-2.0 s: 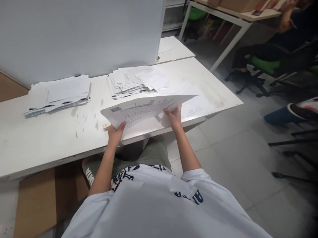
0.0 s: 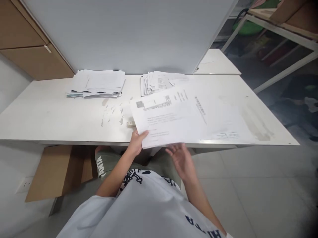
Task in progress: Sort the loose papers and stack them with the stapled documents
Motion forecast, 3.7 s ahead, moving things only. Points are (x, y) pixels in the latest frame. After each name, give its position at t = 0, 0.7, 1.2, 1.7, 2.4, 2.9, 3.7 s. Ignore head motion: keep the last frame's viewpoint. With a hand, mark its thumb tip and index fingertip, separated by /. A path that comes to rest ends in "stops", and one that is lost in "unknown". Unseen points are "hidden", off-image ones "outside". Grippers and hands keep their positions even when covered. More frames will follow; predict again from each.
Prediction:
set of printed white sheets: (169, 118) (178, 132) (169, 127) (167, 127) (121, 62) (96, 83) (96, 77)
left hand: (150, 130)/(150, 126) (148, 134)/(146, 135) (148, 119)/(149, 112) (152, 119)/(152, 110) (104, 115)/(100, 108) (103, 117)/(102, 110) (101, 110)/(101, 103)
right hand: (182, 141)/(177, 139) (164, 141)/(165, 139) (157, 137)/(156, 140) (157, 137)/(157, 139) (116, 83)/(116, 86) (86, 82)/(79, 87) (204, 134)/(209, 127)

